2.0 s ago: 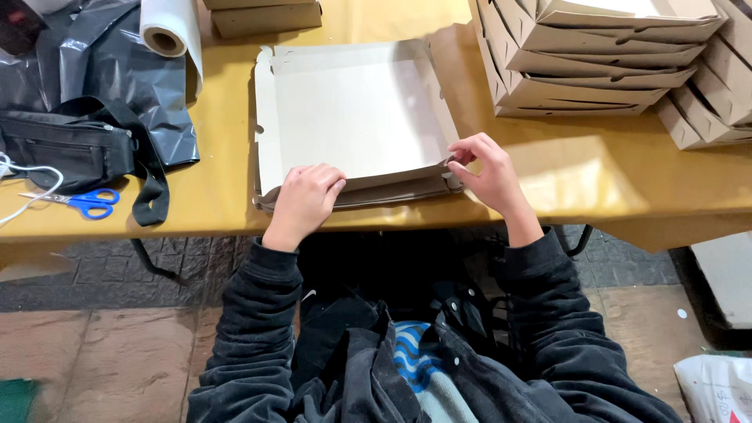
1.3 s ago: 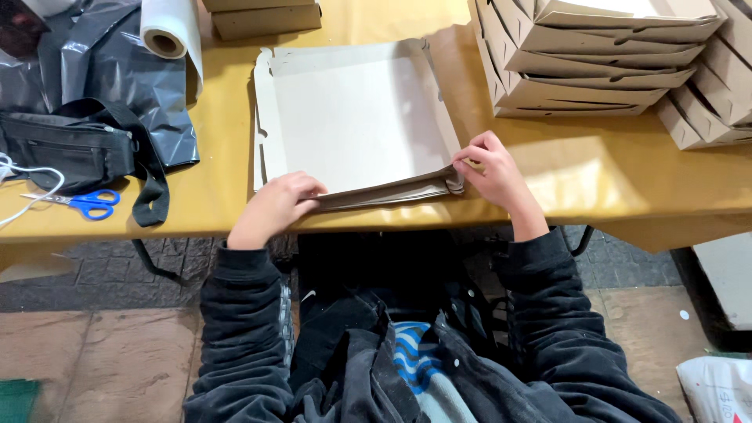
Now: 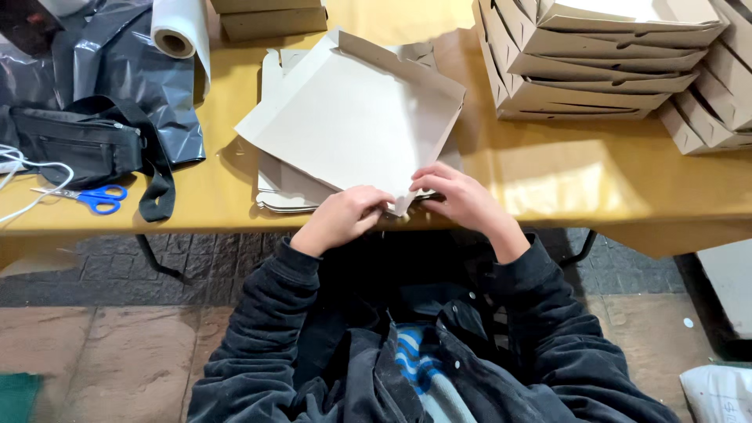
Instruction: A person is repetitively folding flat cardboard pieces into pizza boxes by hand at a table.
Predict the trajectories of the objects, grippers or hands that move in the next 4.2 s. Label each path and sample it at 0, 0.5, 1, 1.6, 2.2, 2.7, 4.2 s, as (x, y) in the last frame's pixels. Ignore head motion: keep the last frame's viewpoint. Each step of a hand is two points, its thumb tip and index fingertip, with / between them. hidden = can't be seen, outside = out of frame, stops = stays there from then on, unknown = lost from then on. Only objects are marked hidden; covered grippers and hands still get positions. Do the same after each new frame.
cardboard pizza box tray: (358, 120) (356, 118) (356, 116) (370, 119) (377, 122) (385, 132) (388, 126)
left hand: (384, 213)/(391, 206) (378, 202)/(384, 202) (375, 202)/(381, 201) (333, 190)/(328, 185) (355, 216)/(354, 208) (375, 228)/(380, 217) (376, 221)/(384, 219)
right hand: (423, 205)/(412, 189) (398, 213)/(395, 210) (393, 213)/(386, 205) (436, 207)/(439, 193) (488, 169)/(485, 141) (482, 162)/(477, 136) (386, 231)/(386, 224)

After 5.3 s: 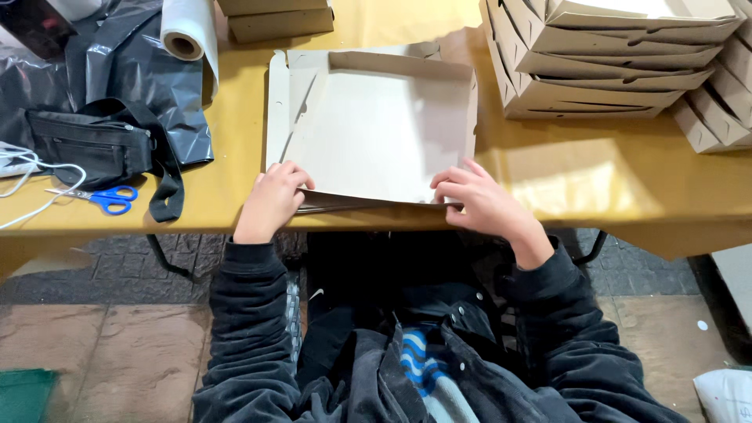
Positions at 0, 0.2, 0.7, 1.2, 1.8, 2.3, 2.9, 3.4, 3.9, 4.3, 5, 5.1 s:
cardboard pizza box tray: (388, 129) (386, 130) (383, 136) (383, 127) (385, 124) (387, 122) (368, 113) (393, 44) outside outside outside outside
left hand: (298, 194)/(306, 195) (315, 207)/(322, 206) (382, 243)/(387, 238) (388, 225)/(385, 221) (384, 226)/(384, 220) (395, 224)/(382, 213) (356, 199)/(349, 192) (370, 155)/(355, 151) (533, 27)/(512, 34) outside outside outside
right hand: (447, 212)/(443, 204) (469, 192)/(468, 184) (461, 173)/(452, 163) (395, 242)/(388, 231) (395, 225)/(395, 219) (395, 217)/(392, 208) (459, 163)/(467, 133) (484, 148)/(501, 117) (497, 143)/(501, 124) (496, 141)/(497, 126) (488, 148)/(491, 131) (488, 149)/(490, 132)

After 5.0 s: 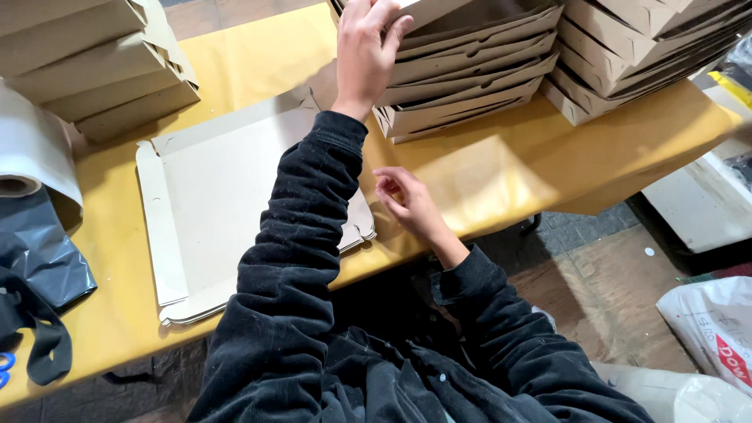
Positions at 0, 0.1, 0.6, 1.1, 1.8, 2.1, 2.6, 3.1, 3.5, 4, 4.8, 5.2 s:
cardboard pizza box tray: (441, 7) (441, 8) outside stops
left hand: (408, 16)/(400, 15) (407, 20)/(398, 16) (403, 24)/outside (313, 176)/(303, 141) (252, 286)/(235, 263) (259, 287)/(241, 265) (268, 291)/(239, 265) (231, 279)/(198, 264) (203, 269)/(180, 253) (208, 267)/(185, 258) (170, 294)/(203, 260) (104, 289)/(169, 217)
right hand: (377, 193)/(374, 176) (377, 194)/(374, 176) (376, 197)/(372, 177) (373, 203)/(366, 187) (341, 239)/(334, 224) (341, 243)/(333, 229) (340, 242)/(333, 231) (343, 229)/(342, 203) (345, 224)/(345, 200) (347, 225)/(346, 202) (379, 203)/(352, 202) (378, 162)/(328, 158)

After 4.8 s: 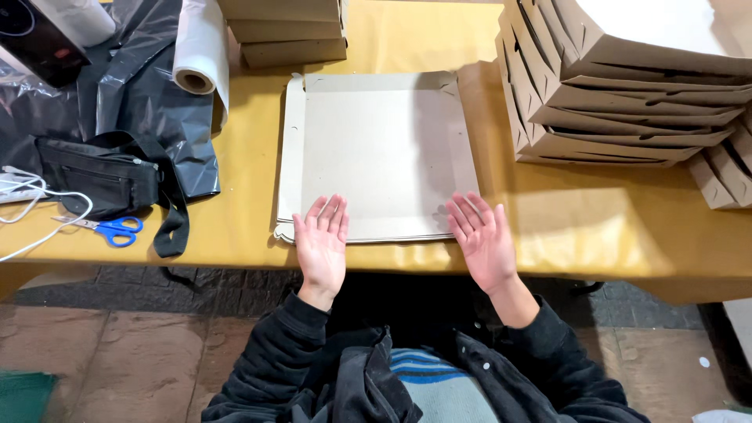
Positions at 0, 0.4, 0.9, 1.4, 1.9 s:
left hand: (292, 214)/(323, 196) (278, 188)/(337, 147) (365, 224)/(373, 165) (393, 244)/(370, 212) (419, 185)/(369, 122)
right hand: (500, 204)/(470, 194) (540, 165)/(484, 144) (487, 204)/(447, 175) (402, 236)/(404, 206) (428, 189)/(432, 115)

